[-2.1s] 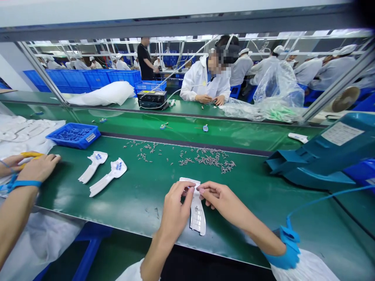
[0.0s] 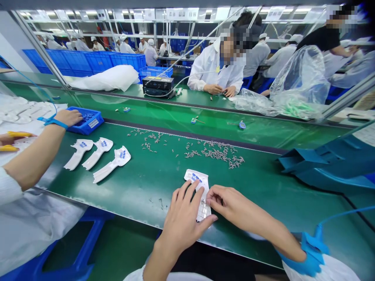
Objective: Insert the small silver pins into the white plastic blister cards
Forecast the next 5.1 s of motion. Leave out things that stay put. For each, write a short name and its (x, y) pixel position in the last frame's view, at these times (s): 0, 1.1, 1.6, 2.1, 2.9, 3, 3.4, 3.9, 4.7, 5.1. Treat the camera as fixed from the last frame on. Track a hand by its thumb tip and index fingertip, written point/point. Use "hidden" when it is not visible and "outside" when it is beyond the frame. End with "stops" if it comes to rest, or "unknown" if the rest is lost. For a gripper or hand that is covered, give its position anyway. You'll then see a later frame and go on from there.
white plastic shell with blue buttons: (202, 194) (221, 141) (273, 121) stops
white plastic shell with blue buttons: (114, 164) (114, 164) (133, 176) (211, 194) (205, 198) (204, 197) (202, 196) (202, 192) stops
small silver pin: hidden hidden hidden (230, 166) (204, 203) (204, 207) hidden hidden hidden hidden
left hand: (214, 218)/(206, 189) (156, 178)/(149, 164) (132, 191)/(133, 181) (198, 210)/(206, 197) (200, 213)/(202, 199) (202, 218)/(202, 197) (202, 217)/(202, 199) (200, 211)/(200, 196) (199, 210)/(200, 195) (198, 209)/(199, 195)
right hand: (207, 198)/(211, 206) (224, 148)/(224, 148) (239, 150)/(235, 148) (231, 166)/(230, 171) (203, 202)/(206, 211) (204, 203)/(207, 212) (205, 202)/(205, 202) (214, 164)/(208, 162) (210, 159)/(204, 158) (245, 146)/(237, 144)

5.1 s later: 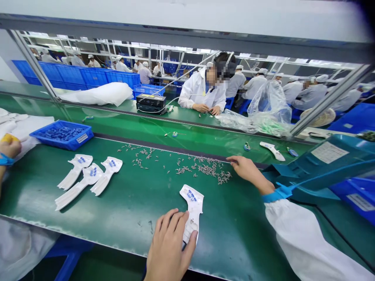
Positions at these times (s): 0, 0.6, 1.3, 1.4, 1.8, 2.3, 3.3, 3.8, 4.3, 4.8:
white plastic shell with blue buttons: (193, 212) (192, 209) (193, 209) (193, 209) (192, 210) (192, 210) (212, 136) stops
white plastic shell with blue buttons: (107, 174) (107, 174) (107, 174) (107, 174) (107, 174) (107, 174) (108, 180) (134, 191) (165, 205) (203, 221)
small silver pin: hidden (222, 170) (194, 218) (193, 219) (196, 219) (196, 217) hidden hidden hidden hidden
small silver pin: hidden hidden hidden hidden hidden hidden hidden hidden (231, 176) (214, 176)
left hand: (190, 232)/(191, 215) (188, 228)/(188, 213) (191, 224)/(194, 228) (191, 224)/(193, 228) (195, 233)/(194, 212) (196, 234)/(194, 213) (102, 202)/(99, 191) unknown
right hand: (231, 163)/(225, 161) (225, 171)/(221, 172) (193, 217)/(194, 221) (193, 216)/(194, 224) (196, 214)/(198, 223) (198, 214)/(198, 212) (229, 163)/(221, 160) (232, 175)/(228, 172) (234, 178)/(231, 176) (216, 178)/(211, 173)

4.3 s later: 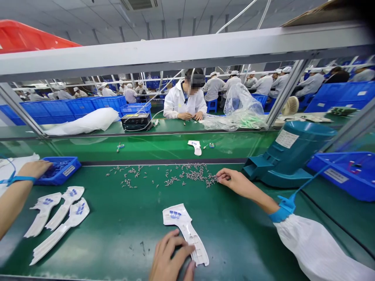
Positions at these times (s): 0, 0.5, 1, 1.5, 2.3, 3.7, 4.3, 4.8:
white plastic shell with blue buttons: (153, 221) (191, 230) (191, 230) (191, 230) (191, 230) (187, 230) (185, 228) (181, 228)
small silver pin: (216, 178) (198, 182) (197, 180) (196, 184) (199, 179) hidden hidden hidden
small silver pin: hidden hidden hidden hidden hidden hidden (215, 182) (184, 227)
right hand: (218, 179)/(217, 178) (198, 184)/(196, 179) (201, 182)/(199, 180) (201, 185)/(198, 183) (202, 183)/(198, 178) (256, 154)/(248, 153) (216, 183)/(212, 180) (183, 225)/(185, 230)

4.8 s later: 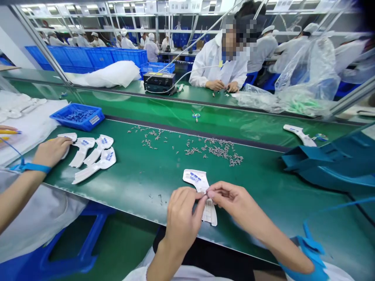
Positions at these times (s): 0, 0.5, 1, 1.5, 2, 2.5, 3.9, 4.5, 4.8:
white plastic shell with blue buttons: (203, 194) (203, 194) (202, 193) (205, 192) (208, 191) (219, 194) stops
small silver pin: hidden hidden hidden hidden (245, 159) (228, 180) hidden hidden hidden
left hand: (205, 199)/(206, 201) (212, 216)/(206, 192) (211, 215)/(206, 192) (210, 214)/(206, 193) (208, 212)/(207, 192) (224, 183)/(232, 177) (193, 189)/(192, 194) (191, 189)/(190, 198) (191, 188)/(190, 196)
right hand: (207, 192)/(206, 196) (206, 196)/(211, 205) (208, 196)/(212, 201) (235, 165)/(232, 163) (248, 161)/(244, 158) (228, 182)/(231, 178) outside (241, 157)/(239, 158) (246, 155)/(243, 159)

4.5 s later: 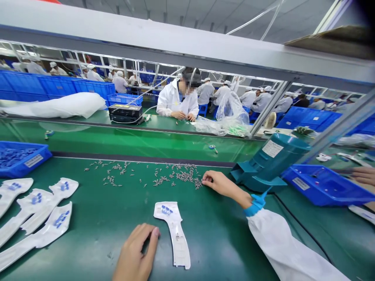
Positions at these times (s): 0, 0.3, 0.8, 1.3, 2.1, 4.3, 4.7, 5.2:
small silver pin: hidden hidden (197, 194) (191, 201) (191, 201) hidden hidden hidden
small silver pin: hidden hidden hidden hidden hidden hidden (202, 179) (181, 238)
left hand: (159, 231)/(159, 243) (160, 230)/(160, 241) (178, 220)/(179, 214) (188, 205)/(192, 205) (187, 206)/(190, 204) (168, 237)/(171, 236) (169, 234)/(171, 239) (178, 244)/(181, 241)
right hand: (204, 181)/(203, 182) (206, 178)/(206, 182) (198, 195)/(197, 198) (194, 202)/(192, 206) (193, 203)/(191, 206) (285, 132)/(281, 135) (203, 180)/(200, 179) (187, 239)/(183, 244)

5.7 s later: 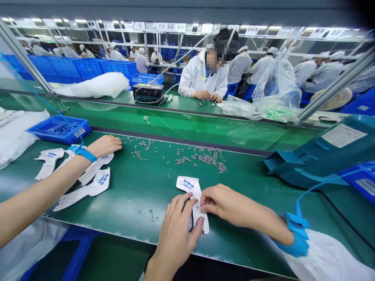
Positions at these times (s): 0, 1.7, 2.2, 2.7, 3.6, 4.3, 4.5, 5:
white plastic shell with blue buttons: (196, 200) (195, 189) (225, 124) (262, 133) stops
white plastic shell with blue buttons: (87, 190) (87, 190) (85, 188) (171, 208) (208, 206) (205, 206) (203, 207) (201, 204)
small silver pin: hidden hidden hidden hidden (211, 198) (202, 212) (204, 211) hidden
left hand: (198, 217)/(200, 202) (200, 218)/(201, 198) (105, 192)/(98, 183) (176, 225)/(175, 209) (204, 221)/(207, 210) (200, 219)/(204, 216) (207, 225)/(201, 201) (215, 234)/(201, 199)
right hand: (203, 207)/(205, 212) (198, 206)/(195, 202) (224, 131)/(220, 132) (225, 161)/(222, 161) (215, 194)/(213, 202) (203, 210)/(202, 215) (206, 209)/(206, 215) (205, 206)/(209, 216)

